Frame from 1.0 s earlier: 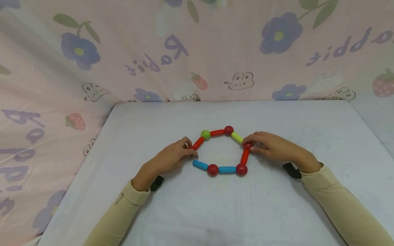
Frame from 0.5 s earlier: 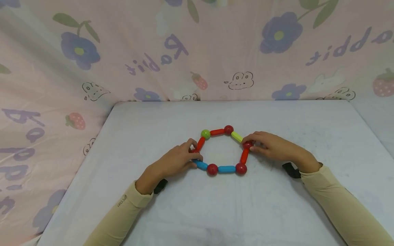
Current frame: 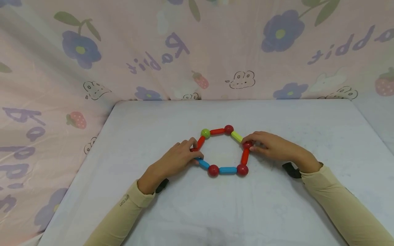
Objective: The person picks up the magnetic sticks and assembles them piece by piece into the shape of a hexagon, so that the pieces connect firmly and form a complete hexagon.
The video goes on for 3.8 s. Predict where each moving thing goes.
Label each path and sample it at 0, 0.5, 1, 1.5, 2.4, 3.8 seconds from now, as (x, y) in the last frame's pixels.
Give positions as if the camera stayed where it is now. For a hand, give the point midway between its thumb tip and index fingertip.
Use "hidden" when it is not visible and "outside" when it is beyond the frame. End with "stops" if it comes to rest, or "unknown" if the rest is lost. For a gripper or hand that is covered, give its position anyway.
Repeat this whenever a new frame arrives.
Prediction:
multicolored magnetic stick-and-ball hexagon: (222, 151) (221, 152) (221, 151) (219, 150) (219, 144) (220, 137)
left hand: (202, 163) (202, 164) (198, 160) (194, 156) (194, 146) (198, 139)
right hand: (249, 148) (248, 150) (251, 151) (249, 151) (248, 144) (250, 136)

